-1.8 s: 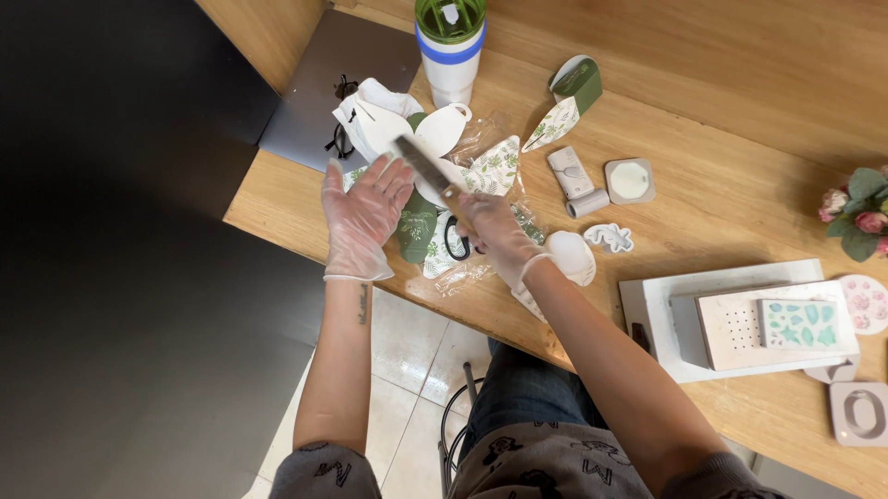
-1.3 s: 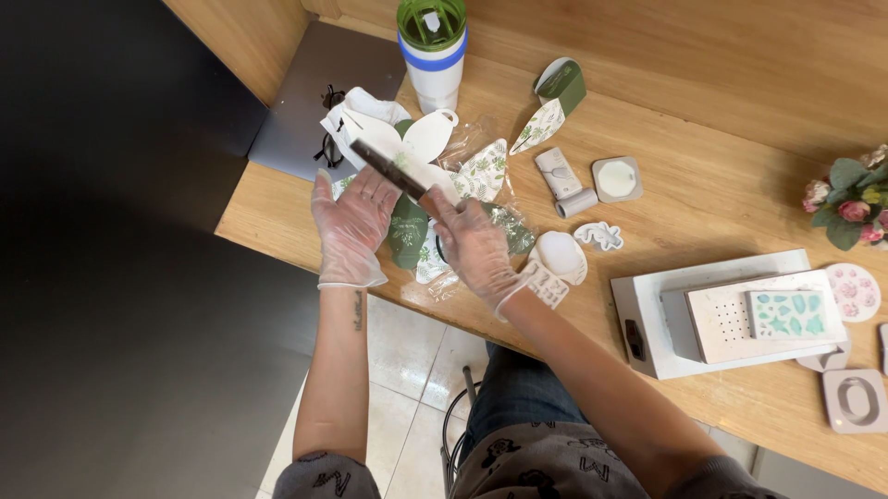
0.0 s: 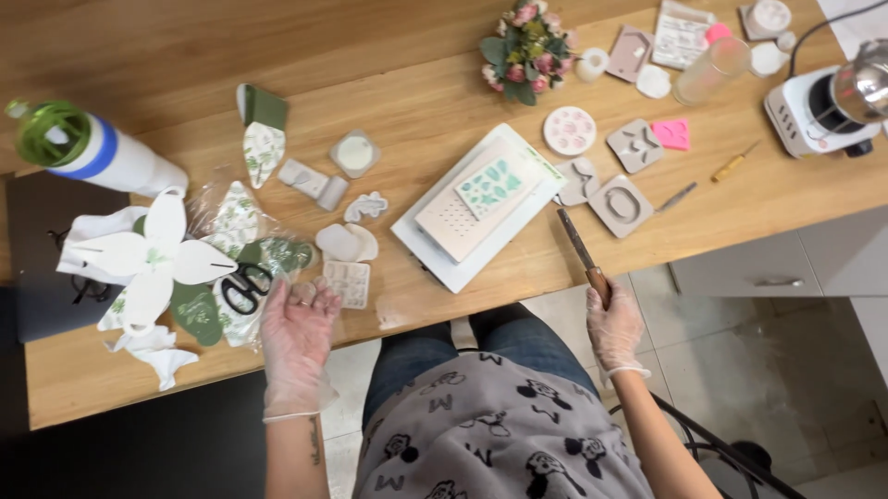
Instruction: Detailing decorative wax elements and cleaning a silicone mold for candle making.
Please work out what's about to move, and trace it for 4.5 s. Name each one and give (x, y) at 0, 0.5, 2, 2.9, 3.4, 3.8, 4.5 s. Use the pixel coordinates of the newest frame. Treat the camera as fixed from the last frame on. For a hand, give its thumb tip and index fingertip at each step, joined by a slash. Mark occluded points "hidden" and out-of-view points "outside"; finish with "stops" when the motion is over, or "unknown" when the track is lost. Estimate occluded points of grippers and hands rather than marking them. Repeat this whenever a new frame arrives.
wooden-handled knife: (584, 258) (650, 158) (626, 118) stops
silicone mold with green wax leaves: (488, 189) (488, 189) (488, 189) (494, 182) (481, 186) (478, 170) (492, 188)
bamboo-handled needle tool: (734, 164) (734, 164) (734, 164) (734, 164) (734, 164) (734, 164) (763, 145)
left hand: (276, 280)/(297, 294) (328, 270)/(346, 272) (312, 191)/(299, 158) (495, 220)/(468, 163) (479, 216)/(450, 151) (423, 158)/(447, 148) (446, 155)/(486, 162)
right hand: (589, 292)/(604, 281) (646, 190)/(668, 178) (516, 285)/(496, 272) (518, 160)/(521, 142) (510, 177)/(506, 156) (516, 188)/(512, 162) (722, 183)/(733, 162)

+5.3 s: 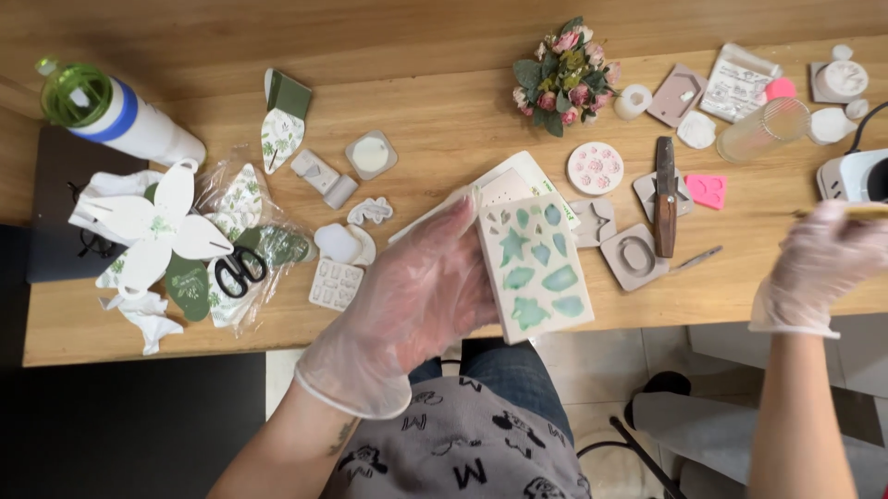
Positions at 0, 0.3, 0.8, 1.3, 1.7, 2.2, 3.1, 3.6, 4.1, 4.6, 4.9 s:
silicone mold with green wax leaves: (536, 265) (506, 274) (459, 305) (469, 304) (462, 304) (442, 295) (440, 281) (446, 286) (436, 286) (481, 284) (499, 279)
bamboo-handled needle tool: (849, 212) (751, 247) (584, 260) (555, 263) (558, 262) (557, 258) (497, 274) (540, 239) (528, 278) (517, 281) (577, 276)
left hand: (467, 213)/(526, 198) (433, 215)/(500, 210) (386, 243)/(459, 231) (385, 238)/(493, 232) (381, 239)/(466, 220) (357, 254)/(472, 206) (384, 254)/(470, 201) (386, 271)/(493, 224) (392, 272)/(495, 232) (473, 274)/(452, 265) (473, 278)/(508, 274)
right hand: (836, 201)/(839, 209) (817, 240)/(766, 210) (616, 243)/(598, 239) (595, 247)/(582, 241) (599, 244)/(580, 235) (634, 220)/(630, 218) (473, 244)/(490, 252) (532, 239)/(523, 229) (517, 231)/(513, 220) (486, 242)/(520, 251) (562, 217)/(562, 222)

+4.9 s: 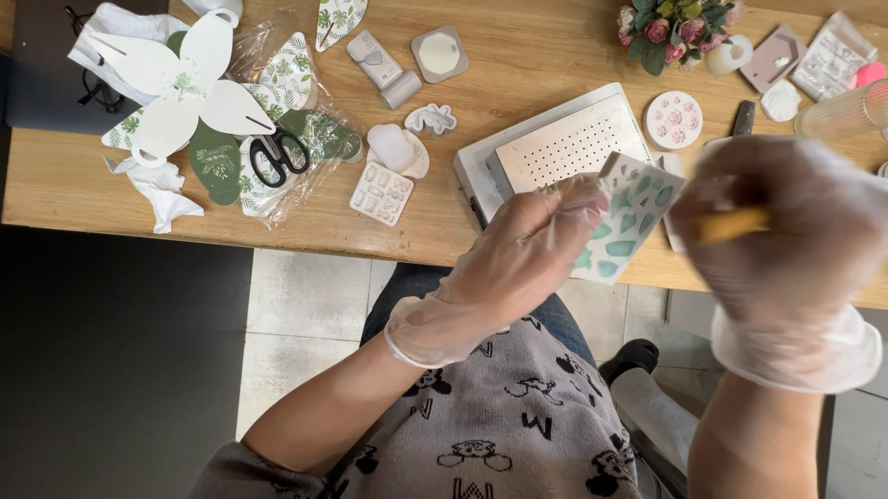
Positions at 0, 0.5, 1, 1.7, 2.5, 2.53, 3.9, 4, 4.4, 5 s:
silicone mold with green wax leaves: (624, 218) (616, 216) (627, 229) (613, 232) (598, 203) stops
bamboo-handled needle tool: (742, 222) (739, 213) (736, 204) (827, 180) (752, 225) (752, 225) (750, 228) (748, 229) (751, 226) (754, 222)
left hand: (593, 212)/(616, 217) (572, 196)/(579, 189) (568, 231)/(579, 200) (580, 214)/(588, 225) (571, 178)/(564, 186) (572, 179)/(565, 187) (576, 177)/(569, 186) (575, 177)/(568, 186) (573, 176)/(568, 184) (567, 178)/(555, 185)
right hand: (700, 163)/(705, 167) (830, 170)/(792, 164) (681, 221)/(679, 179) (774, 168)/(721, 174) (692, 200)/(715, 189) (690, 202)/(713, 190) (684, 202)/(689, 204) (682, 201)/(689, 205) (682, 201)/(686, 204) (692, 199)/(704, 203)

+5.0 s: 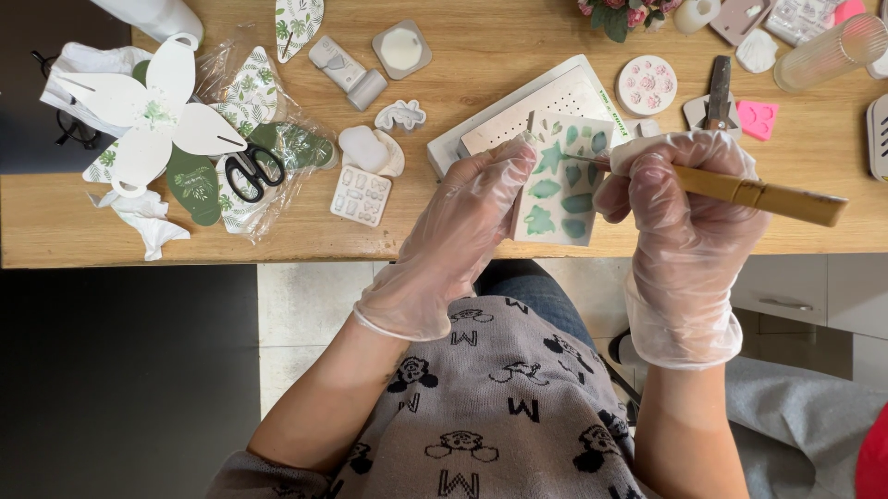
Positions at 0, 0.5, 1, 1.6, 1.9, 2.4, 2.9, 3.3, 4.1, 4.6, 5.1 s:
silicone mold with green wax leaves: (562, 179) (561, 177) (560, 176) (560, 176) (559, 177) (548, 159) (551, 129) (564, 123) stops
bamboo-handled needle tool: (710, 184) (707, 192) (700, 197) (694, 195) (695, 188) (676, 173) (696, 160) (717, 175) stops
left hand: (520, 160)/(520, 167) (520, 159)/(523, 161) (517, 159)/(513, 163) (522, 157)/(515, 163) (518, 151)/(516, 165) (505, 135)/(529, 140) (510, 101)/(535, 123) (518, 101)/(502, 105) (519, 103)/(503, 108) stops
right hand: (643, 168)/(660, 169) (635, 171)/(651, 179) (626, 174)/(642, 187) (626, 172)/(635, 187) (632, 168)/(635, 181) (601, 166)/(624, 148) (610, 145)/(647, 140) (624, 146)/(662, 148) (629, 146)/(661, 154) (623, 149)/(650, 154) (625, 149)/(654, 153)

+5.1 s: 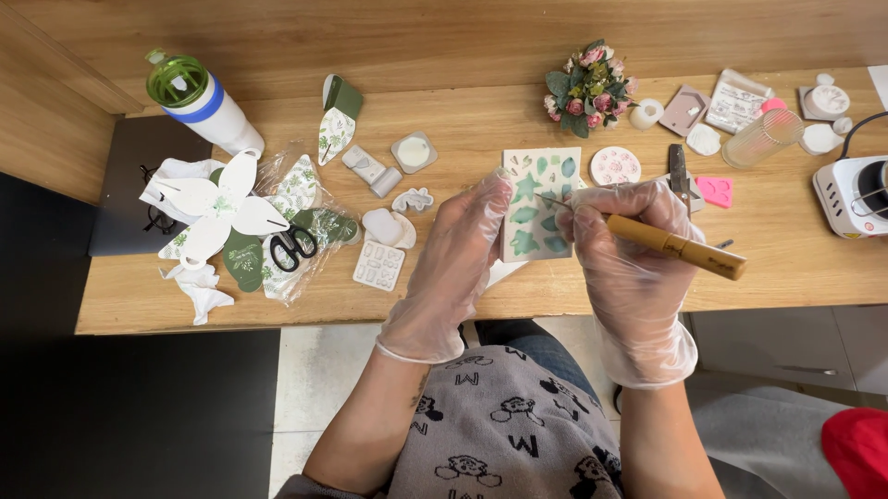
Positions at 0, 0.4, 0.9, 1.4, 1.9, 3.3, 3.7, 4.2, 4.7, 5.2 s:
bamboo-handled needle tool: (647, 234) (642, 237) (633, 241) (630, 238) stops
right hand: (581, 217)/(600, 218) (578, 221)/(594, 224) (566, 224)/(582, 226) (567, 222)/(579, 221) (563, 222)/(575, 222) (568, 220)/(586, 223) (564, 222)/(574, 224) (564, 220)/(585, 221) (562, 221)/(573, 222) (560, 219)/(576, 223)

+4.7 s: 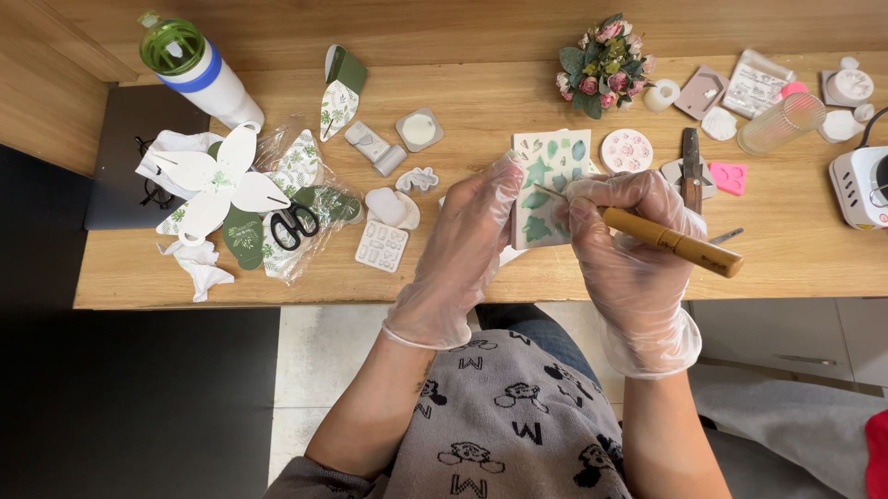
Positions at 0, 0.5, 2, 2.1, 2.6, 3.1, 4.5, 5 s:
silicone mold with green wax leaves: (549, 189) (549, 187) (550, 219) (548, 228) (550, 234) (548, 236) (540, 240) (539, 242)
bamboo-handled needle tool: (645, 227) (647, 226) (676, 193) (676, 187) (654, 187) (659, 182) (648, 179) (642, 179)
left hand: (511, 174)/(511, 176) (509, 176)/(508, 174) (516, 183)/(519, 198) (522, 184)/(516, 207) (528, 194)/(519, 211) (529, 194)/(518, 217) stops
right hand: (577, 209)/(589, 211) (575, 207)/(593, 213) (592, 188)/(624, 187) (594, 193)/(623, 193) (575, 208)/(589, 202) (583, 204)/(597, 197) (577, 200)/(590, 198) (573, 198)/(584, 194)

